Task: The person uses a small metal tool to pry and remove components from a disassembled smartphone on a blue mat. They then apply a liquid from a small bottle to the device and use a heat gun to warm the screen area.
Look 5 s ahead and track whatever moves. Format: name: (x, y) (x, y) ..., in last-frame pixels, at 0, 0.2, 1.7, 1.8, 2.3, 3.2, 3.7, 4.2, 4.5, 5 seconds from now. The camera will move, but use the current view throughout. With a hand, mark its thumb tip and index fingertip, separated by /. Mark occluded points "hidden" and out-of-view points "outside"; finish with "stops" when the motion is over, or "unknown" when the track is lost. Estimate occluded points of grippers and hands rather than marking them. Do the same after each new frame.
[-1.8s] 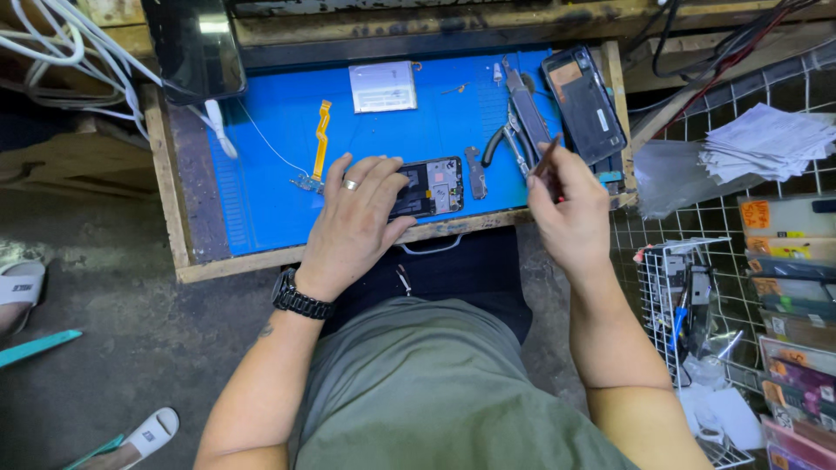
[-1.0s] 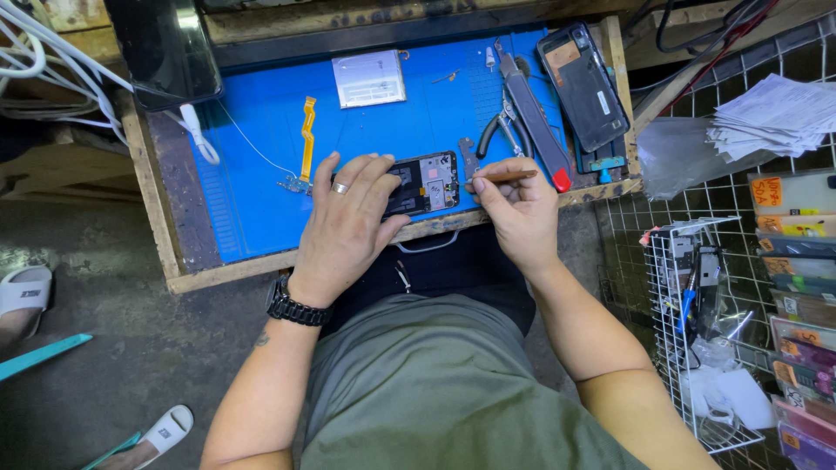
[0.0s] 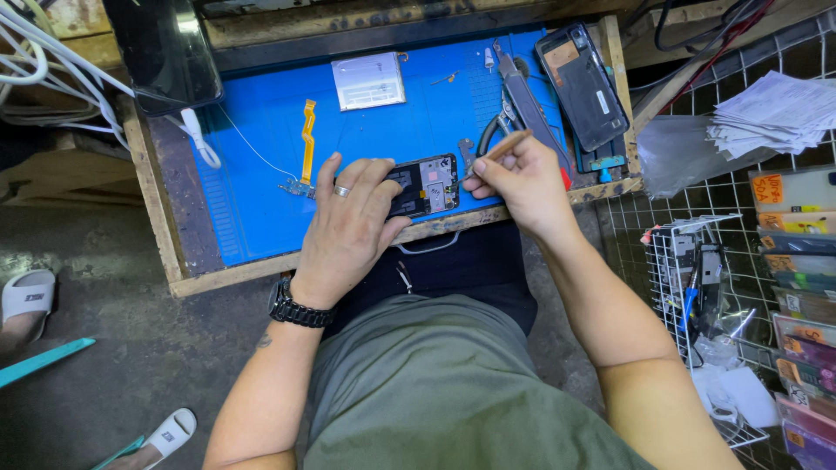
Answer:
wooden-handled metal pry tool: (495, 153) (498, 164) (486, 154) (487, 155) (489, 157) (479, 177) (483, 173) (485, 174) (493, 176) (511, 196)
right hand: (479, 162)/(485, 159) (481, 167)/(489, 166) (469, 165)/(473, 164) (470, 163)/(474, 163) (470, 167)/(482, 157) (446, 191)/(461, 185) (448, 188)/(464, 181) (450, 189)/(464, 182) (470, 185)/(479, 179) (487, 201)/(493, 190)

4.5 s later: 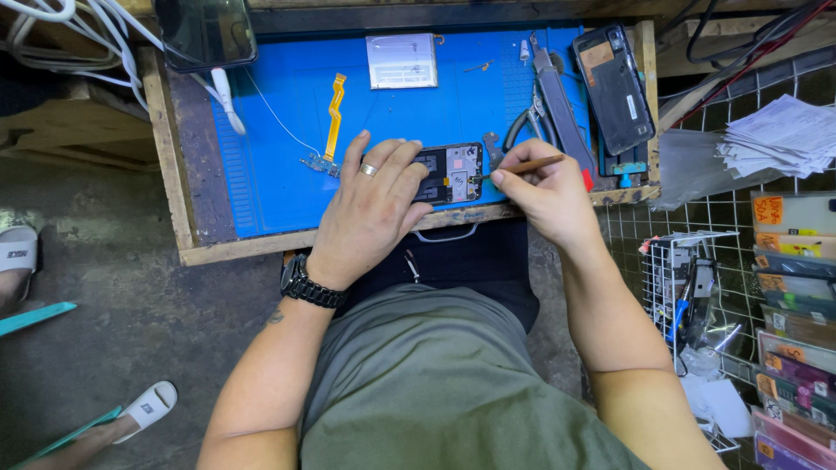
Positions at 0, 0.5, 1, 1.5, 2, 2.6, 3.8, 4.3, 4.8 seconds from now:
wooden-handled metal pry tool: (521, 168) (537, 190) (511, 199) (502, 212) (515, 199) (534, 157) (529, 163) stops
small translucent squeeze bottle: hidden hidden hidden hidden hidden hidden (472, 3) (483, 253) (478, 254)
right hand: (495, 175)/(504, 171) (511, 194)/(518, 183) (490, 199)/(494, 194) (485, 205)/(492, 198) (495, 196)/(499, 191) (533, 181)/(547, 162) (475, 67)/(493, 20) (480, 265)/(471, 234) (476, 259)/(465, 237)

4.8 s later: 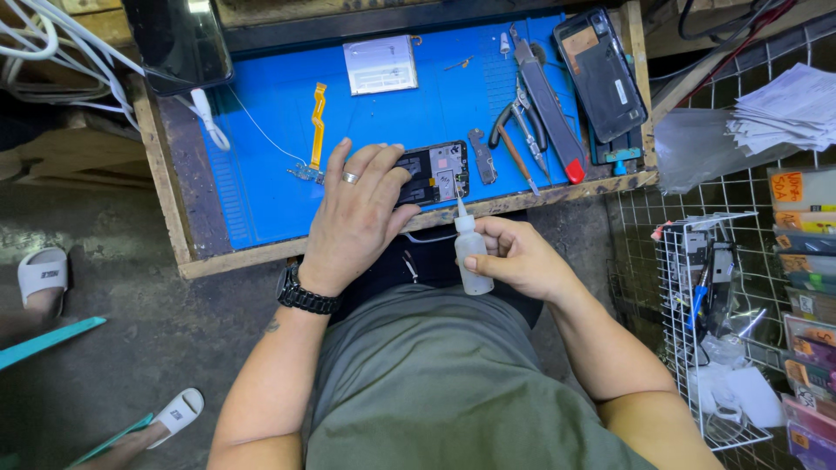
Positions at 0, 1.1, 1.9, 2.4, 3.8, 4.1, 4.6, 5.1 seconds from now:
small translucent squeeze bottle: (472, 255) (472, 254) (474, 254) (475, 253) (498, 262) stops
right hand: (469, 260)/(458, 238) (472, 256)/(459, 240) (475, 254)/(460, 239) (476, 254)/(460, 237) (493, 270)/(486, 239) (491, 265)/(478, 249) stops

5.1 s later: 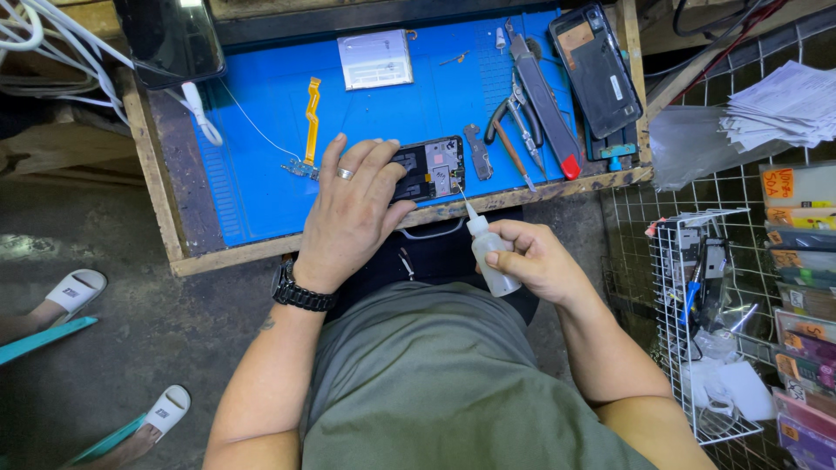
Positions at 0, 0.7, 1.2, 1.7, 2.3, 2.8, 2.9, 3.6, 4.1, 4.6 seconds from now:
wooden-handled metal pry tool: (515, 157) (515, 157) (515, 157) (515, 157) (535, 181) (504, 189) (501, 191) (479, 186) (487, 158) (442, 154)
small translucent squeeze bottle: (491, 256) (503, 234) hidden hidden hidden hidden hidden hidden hidden hidden
right hand: (488, 258)/(476, 247) (501, 244)/(495, 203) unknown

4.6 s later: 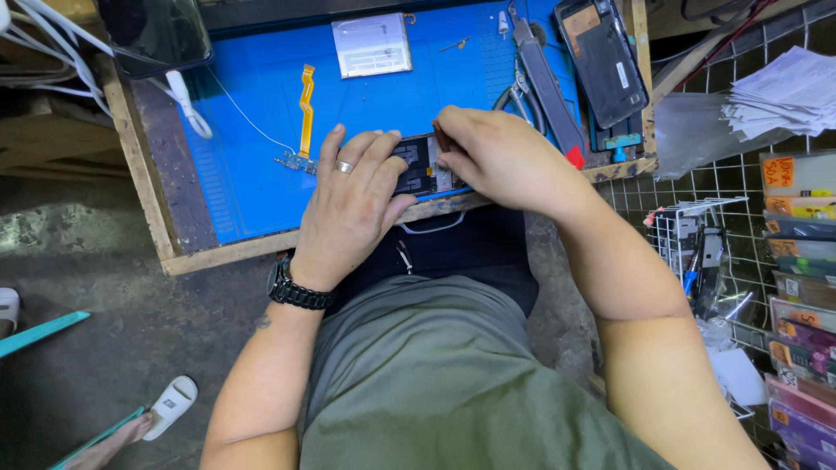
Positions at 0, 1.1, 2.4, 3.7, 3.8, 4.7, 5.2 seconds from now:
wooden-handled metal pry tool: (443, 141) (514, 139) (490, 207) (445, 212) (445, 213) (429, 223) (430, 224)
right hand: (439, 159)/(450, 141) (497, 146)/(512, 138) (471, 196)/(483, 193) (436, 232)/(431, 217) (433, 235)/(431, 215) (429, 224)/(420, 199) (431, 226)/(419, 200)

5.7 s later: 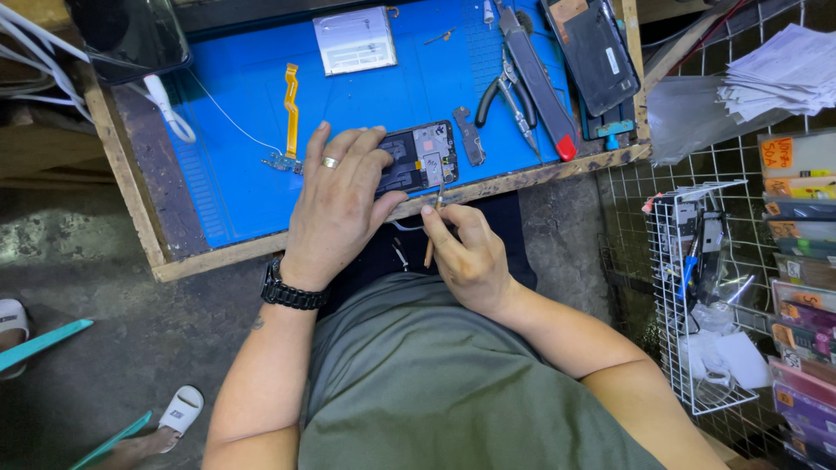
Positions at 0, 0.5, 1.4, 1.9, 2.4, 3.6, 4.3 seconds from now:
wooden-handled metal pry tool: (434, 225) (439, 218) (430, 220) (437, 223) (430, 218) (491, 224) (459, 225)
right hand: (436, 232)/(424, 206) (435, 222)/(429, 197) (432, 232)/(416, 203) (441, 232)/(428, 203) (430, 234)/(416, 209) (475, 214)/(479, 199) (450, 217)/(452, 199)

